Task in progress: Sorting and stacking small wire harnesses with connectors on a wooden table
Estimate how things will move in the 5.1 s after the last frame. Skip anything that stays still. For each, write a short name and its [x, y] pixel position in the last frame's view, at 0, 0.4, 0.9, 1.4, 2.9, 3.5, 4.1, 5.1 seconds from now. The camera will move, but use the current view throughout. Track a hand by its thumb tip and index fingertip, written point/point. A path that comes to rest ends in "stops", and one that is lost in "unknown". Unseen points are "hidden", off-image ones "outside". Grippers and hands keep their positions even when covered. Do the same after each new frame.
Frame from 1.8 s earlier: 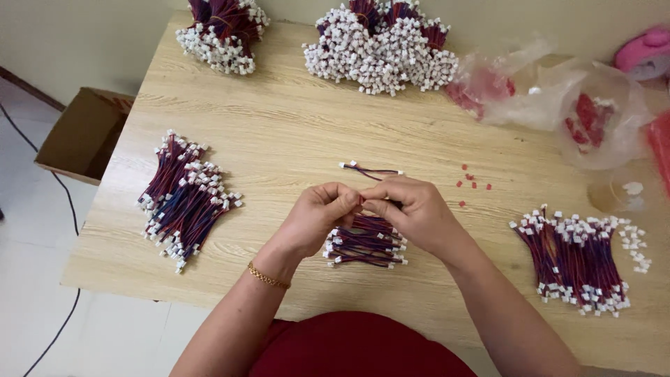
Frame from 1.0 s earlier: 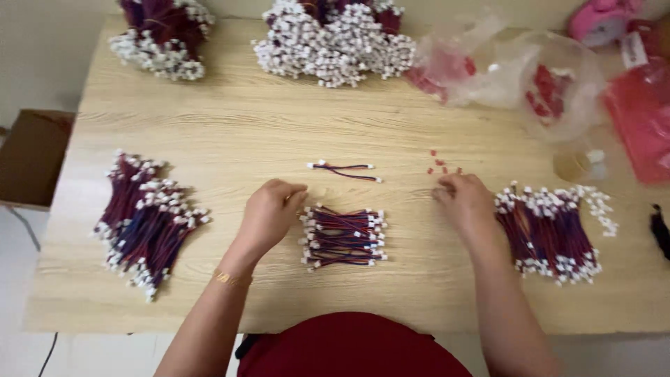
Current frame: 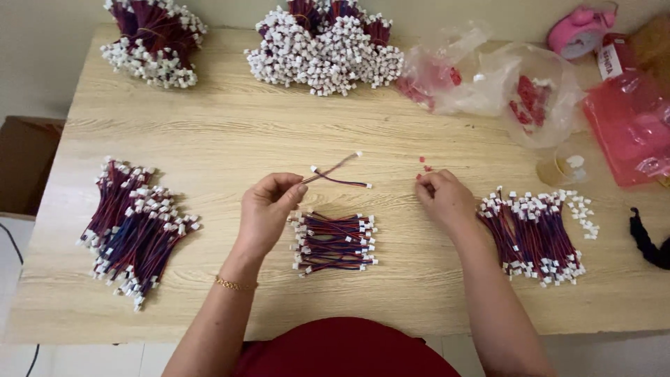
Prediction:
single wire harness with white connectors: [331, 170] [336, 169] [349, 168] [310, 195] [311, 212] [320, 218] [332, 209] [332, 209]
single wire harness with white connectors: [341, 181] [341, 181] [341, 181] [341, 181] [341, 181] [341, 181] [341, 181] [341, 161]
left hand: [304, 188]/[299, 180] [302, 189]/[300, 176] [310, 192]/[308, 182] [306, 193]/[304, 183] [316, 216]/[313, 202] [317, 216]/[314, 197] [310, 208]/[311, 200] [306, 174]/[304, 168]
right hand: [416, 188]/[419, 184] [368, 202]/[370, 189] [314, 190]/[309, 184] [310, 196]/[306, 188] [312, 221]/[311, 216] [321, 220]/[315, 212] [402, 192]/[400, 183] [349, 195]/[346, 181]

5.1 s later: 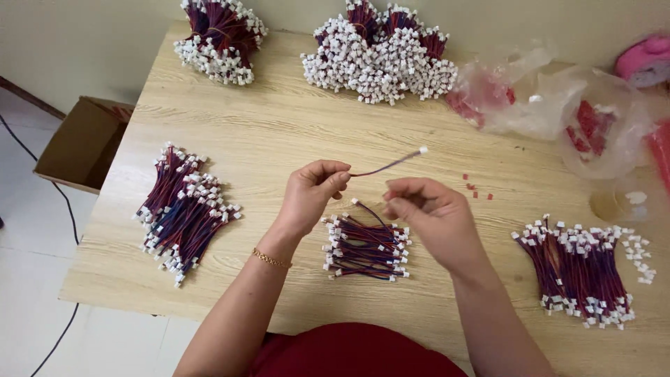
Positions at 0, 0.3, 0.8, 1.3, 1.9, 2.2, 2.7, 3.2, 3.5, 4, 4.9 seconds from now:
single wire harness with white connectors: [385, 167] [361, 183] [359, 188] [367, 203] [373, 209] [377, 220] [358, 211] [376, 212] [376, 212] [376, 212] hidden
left hand: [348, 176]/[347, 170] [356, 187]/[352, 175] [353, 188]/[350, 179] [353, 193]/[348, 182] [357, 195]/[350, 184] [359, 202]/[352, 190] [356, 208]/[353, 195] [331, 194]/[332, 189] [326, 195]/[329, 191] [326, 195]/[330, 192] [319, 196]/[321, 193]
right hand: [392, 201]/[390, 187] [368, 193]/[364, 182] [364, 190]/[359, 186] [363, 196]/[357, 185] [365, 197]/[366, 189] [371, 207]/[370, 200] [365, 207]/[365, 199] [472, 199]/[481, 175] [449, 203]/[447, 179] [446, 214]/[443, 214] [454, 210]/[450, 205]

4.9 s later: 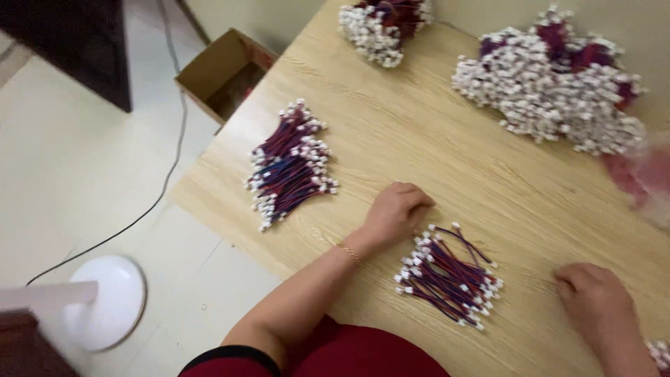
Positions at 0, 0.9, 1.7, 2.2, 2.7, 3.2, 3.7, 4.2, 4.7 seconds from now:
small stack of wire harnesses: [449, 280] [449, 280] [449, 280] [449, 280] [449, 280] [447, 267] [498, 268] [502, 303] [500, 302]
large stack of wire harnesses: [660, 354] [660, 354] [660, 354] [660, 354] [660, 354] [660, 354] [660, 354] outside outside
left hand: [430, 208]/[432, 206] [430, 204]/[436, 204] [436, 209]/[441, 208] [438, 208]/[445, 208] [434, 205]/[441, 206] [429, 208]/[433, 197] [485, 291]/[478, 271] [535, 304]/[531, 310] [536, 302]/[527, 303]
right hand: [561, 284]/[557, 276] outside [594, 310]/[573, 288] [578, 303]/[575, 300] outside [434, 292]/[467, 248] [496, 289]/[513, 272] outside outside

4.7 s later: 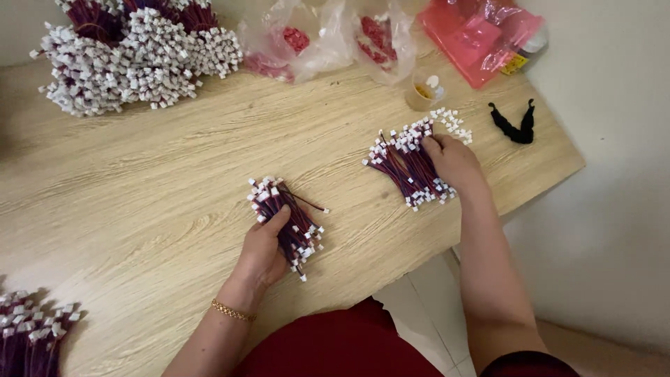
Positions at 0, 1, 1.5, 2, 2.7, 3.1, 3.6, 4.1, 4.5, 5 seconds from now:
small stack of wire harnesses: [288, 225] [211, 180] hidden hidden hidden hidden hidden hidden hidden hidden
large stack of wire harnesses: [412, 168] [227, 206] [210, 199] [214, 194] stops
clear plastic bag with clumps of red clips: [381, 40] [381, 40] [381, 40] [381, 40] [381, 40] [381, 40] [378, 26] [374, 28] [371, 46] [377, 62]
left hand: [294, 204]/[296, 207] [216, 184]/[181, 154] [238, 237]/[176, 161] [238, 213]/[185, 142] [112, 196]/[98, 178] [144, 185]/[120, 164] [126, 210]/[102, 196] [142, 214]/[121, 200] [146, 216]/[132, 203] [146, 211]/[137, 201]
right hand: [421, 136]/[434, 139] [254, 196]/[248, 189] [222, 151]/[218, 138] [259, 141]/[256, 128] [250, 154]/[245, 135] [250, 143]/[248, 126] [380, 31]/[371, 17] [357, 23]/[356, 21] [348, 24]/[345, 28] [361, 40]/[364, 31]

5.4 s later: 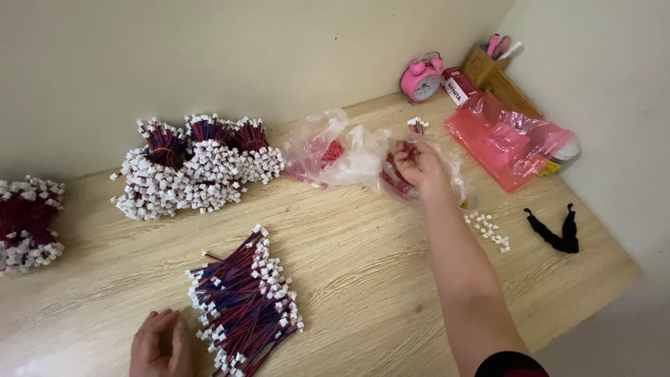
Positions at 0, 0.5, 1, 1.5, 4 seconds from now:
clear plastic bag with clumps of red clips: [410, 170] [400, 223] [400, 246] stops
handful of small red clips: [408, 154] [384, 226] [365, 252] [363, 262] [363, 262]
left hand: [178, 324]/[174, 314] [181, 322]/[180, 314] [181, 330]/[179, 320] [181, 325]/[181, 318] outside
right hand: [409, 140]/[409, 135] [384, 213]/[380, 209] [374, 225]/[363, 229] [381, 252]/[368, 236] outside

